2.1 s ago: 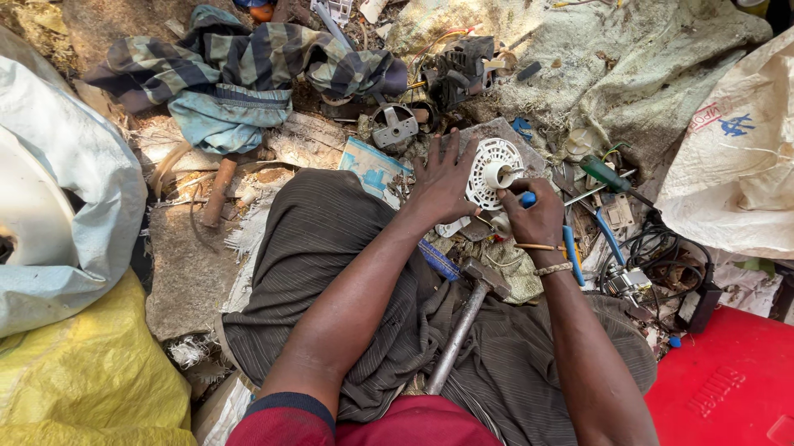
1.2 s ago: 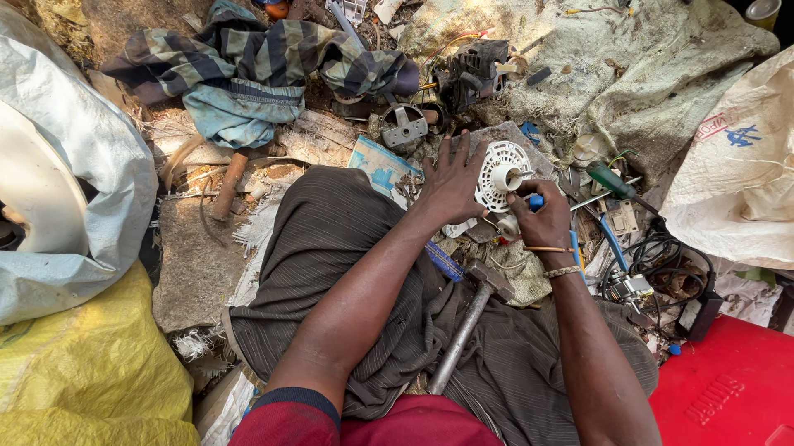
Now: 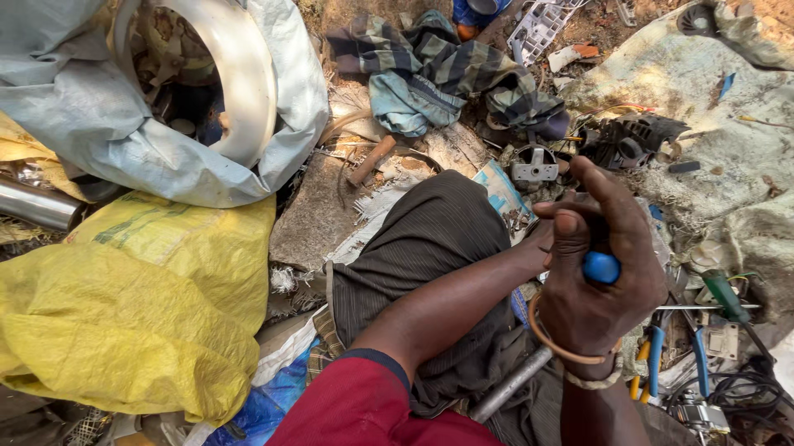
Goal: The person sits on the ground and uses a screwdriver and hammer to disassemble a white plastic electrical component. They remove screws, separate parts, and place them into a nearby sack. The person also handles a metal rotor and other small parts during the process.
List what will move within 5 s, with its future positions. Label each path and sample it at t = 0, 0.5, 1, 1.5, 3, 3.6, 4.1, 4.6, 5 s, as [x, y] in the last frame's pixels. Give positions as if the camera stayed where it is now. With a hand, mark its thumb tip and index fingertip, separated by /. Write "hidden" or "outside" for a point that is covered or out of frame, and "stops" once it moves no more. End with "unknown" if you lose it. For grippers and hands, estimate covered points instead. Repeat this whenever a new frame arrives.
blue-handled screwdriver: [599, 266] [745, 292] [692, 264] [682, 271] [687, 258] [689, 362] [679, 361] [669, 355] [668, 354]
round white slotted plastic motor cover: hidden [613, 254] [609, 255] [609, 257] [603, 253] [600, 245] [594, 242] stops
left hand: [598, 269]/[615, 207] [584, 269]/[598, 214] [578, 263]/[620, 242] [584, 267]/[617, 225] [593, 234]/[609, 227] [595, 216]/[617, 217] [593, 219]/[605, 218] [601, 220]/[599, 216] [598, 226]/[602, 218]
right hand: [604, 222]/[619, 212] [762, 288]/outside [707, 261]/[750, 273] [694, 261]/[724, 281] [681, 271]/[683, 260] [694, 371]/[700, 368] [691, 374]/[695, 369] [681, 366]/[683, 360] [678, 367]/[680, 361]

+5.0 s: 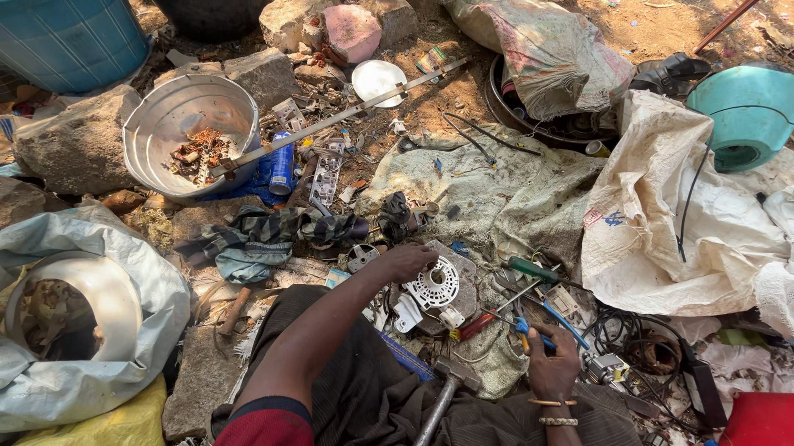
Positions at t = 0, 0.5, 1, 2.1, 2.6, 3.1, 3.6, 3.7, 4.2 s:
blue-handled screwdriver: [522, 326] [521, 327] [519, 328] [519, 329] [518, 329] [530, 320] [546, 331] [544, 336] [529, 328]
left hand: [430, 271]/[431, 265] [428, 270]/[429, 263] [427, 275]/[427, 270] [427, 280]/[431, 273] [433, 270]/[426, 265] [192, 285]/[175, 277] [430, 302]/[394, 251] [458, 315]/[423, 258] [419, 318]/[444, 255]
right hand: [532, 330]/[534, 326] [530, 332]/[531, 328] [528, 333]/[530, 330] [527, 331]/[530, 328] [527, 329]/[531, 327] [539, 318]/[544, 320] [553, 328]/[575, 325] [553, 332]/[574, 329] [533, 326]/[556, 317]

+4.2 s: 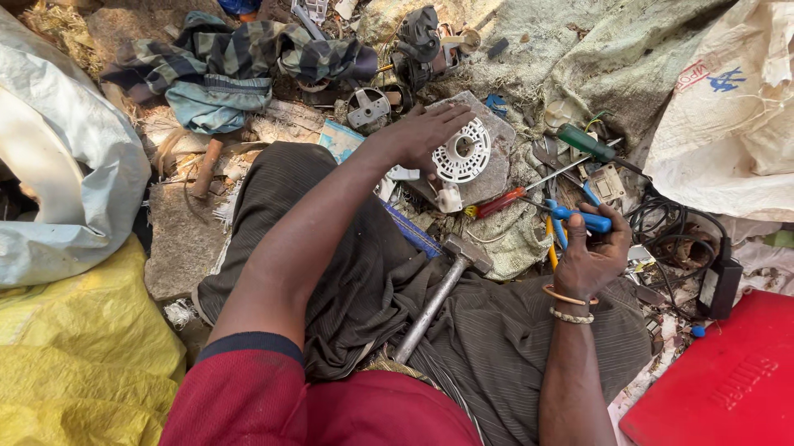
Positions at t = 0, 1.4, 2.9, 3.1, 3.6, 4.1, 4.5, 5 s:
blue-handled screwdriver: [564, 214] [521, 156] [517, 149] [523, 153] [525, 135] [525, 137] [524, 148] [525, 153]
right hand: [572, 213]/[603, 206] [526, 159]/[548, 160] [515, 153]/[532, 144] [521, 155]/[541, 149] [505, 146]/[548, 130] [488, 147]/[510, 141] [496, 149]/[517, 137] [497, 149]/[519, 134]

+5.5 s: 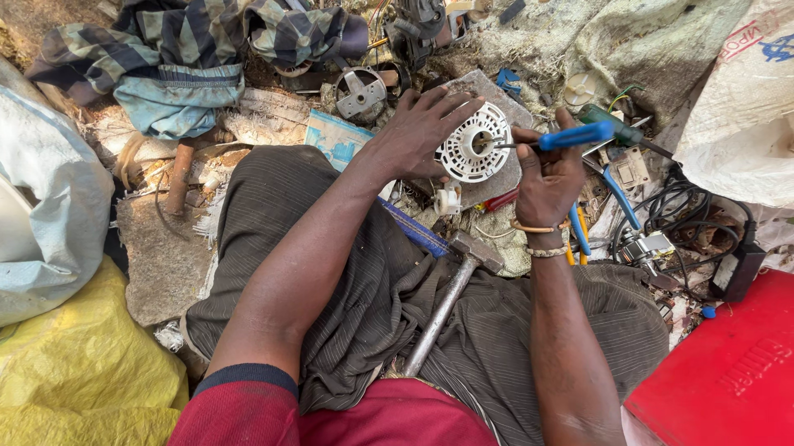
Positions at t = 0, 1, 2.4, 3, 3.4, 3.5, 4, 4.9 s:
blue-handled screwdriver: [558, 140] [611, 185] [515, 324] [598, 324] [560, 330] [599, 379] [670, 278] [634, 235]
round white slotted plastic motor cover: [474, 141] [505, 140] [496, 228] [487, 214] [492, 217] [493, 218] [600, 231] [578, 212]
left hand: [444, 188]/[483, 98] [470, 198]/[511, 100] [438, 211]/[474, 197] [423, 203]/[460, 187] [423, 207]/[462, 192] [422, 208]/[462, 192] [444, 170]/[457, 149] [414, 215]/[413, 197]
right hand: [515, 143]/[554, 114] [583, 161]/[588, 155] [499, 309]/[539, 302] [562, 350]/[590, 338] [534, 356]/[567, 345] [557, 379]/[596, 361] [632, 270]/[630, 263] [610, 232]/[608, 231]

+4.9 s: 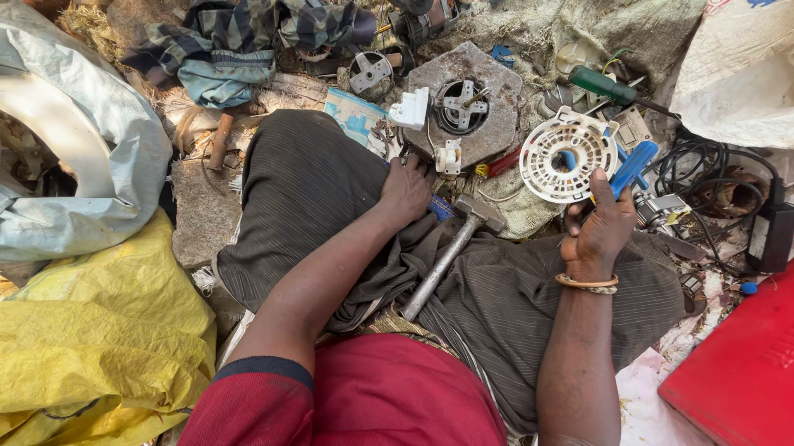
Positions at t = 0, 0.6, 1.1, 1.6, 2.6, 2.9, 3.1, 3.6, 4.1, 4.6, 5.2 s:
blue-handled screwdriver: [625, 173] [624, 163] hidden hidden [533, 162] [535, 167] [468, 165] [464, 162] [464, 159] [468, 160] [505, 159]
white plastic mounting bracket: [409, 109] [409, 109] [420, 108] [419, 108] [423, 102] [425, 109] [423, 111] [423, 117] stops
small white plastic wired connector: [448, 156] [448, 156] [448, 156] [448, 156] [459, 167] [461, 171] hidden hidden hidden hidden hidden
left hand: [424, 191]/[424, 176] [395, 151]/[396, 151] [424, 140]/[423, 82] [433, 136]/[418, 95] [445, 120]/[426, 108] [447, 121]/[420, 129] [447, 119]/[422, 135] [445, 122]/[424, 141] stops
right hand: [600, 172]/[601, 174] [608, 168]/[597, 175] [763, 341]/[768, 348] outside [538, 176]/[534, 143] [539, 156]/[548, 147] [485, 153]/[491, 146] [485, 148]/[486, 148] [484, 143]/[488, 142] [479, 143]/[481, 142] [504, 148]/[503, 144]

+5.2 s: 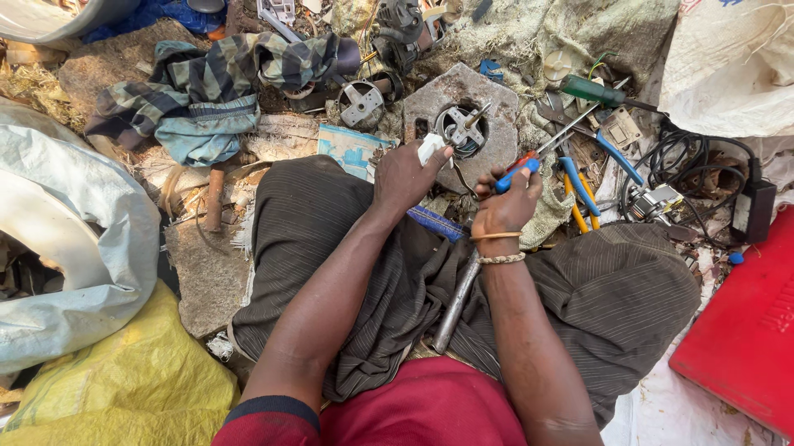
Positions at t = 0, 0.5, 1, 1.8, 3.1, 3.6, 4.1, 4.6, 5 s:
blue-handled screwdriver: [515, 176] [494, 175] [473, 176] [498, 193] stops
small metal fan motor with shaft: [463, 126] [462, 127] [460, 126] [458, 108] [483, 131] [487, 131] [492, 133] [502, 140] [491, 142]
white plastic mounting bracket: [429, 149] [432, 149] [430, 147] [419, 143] [466, 175] [473, 182] [476, 185] [473, 192] [459, 194]
yellow-handled pliers: [579, 196] [579, 196] [579, 196] [579, 196] [522, 231] [499, 221] [509, 214] [515, 224] [504, 216]
left hand: [451, 149]/[429, 164] [451, 149]/[429, 165] [451, 147]/[430, 159] [438, 150]/[418, 116] [458, 192]/[462, 149] [481, 209]/[471, 156] [476, 196]/[473, 157] [465, 210]/[486, 156] [471, 164]/[515, 106]
right hand: [512, 165]/[508, 158] [492, 161]/[484, 162] [491, 166]/[484, 164] [589, 185]/[598, 179] [519, 234]/[507, 195] [512, 210]/[495, 188] [513, 197]/[490, 197] [532, 205]/[502, 209] [502, 204]/[482, 211]

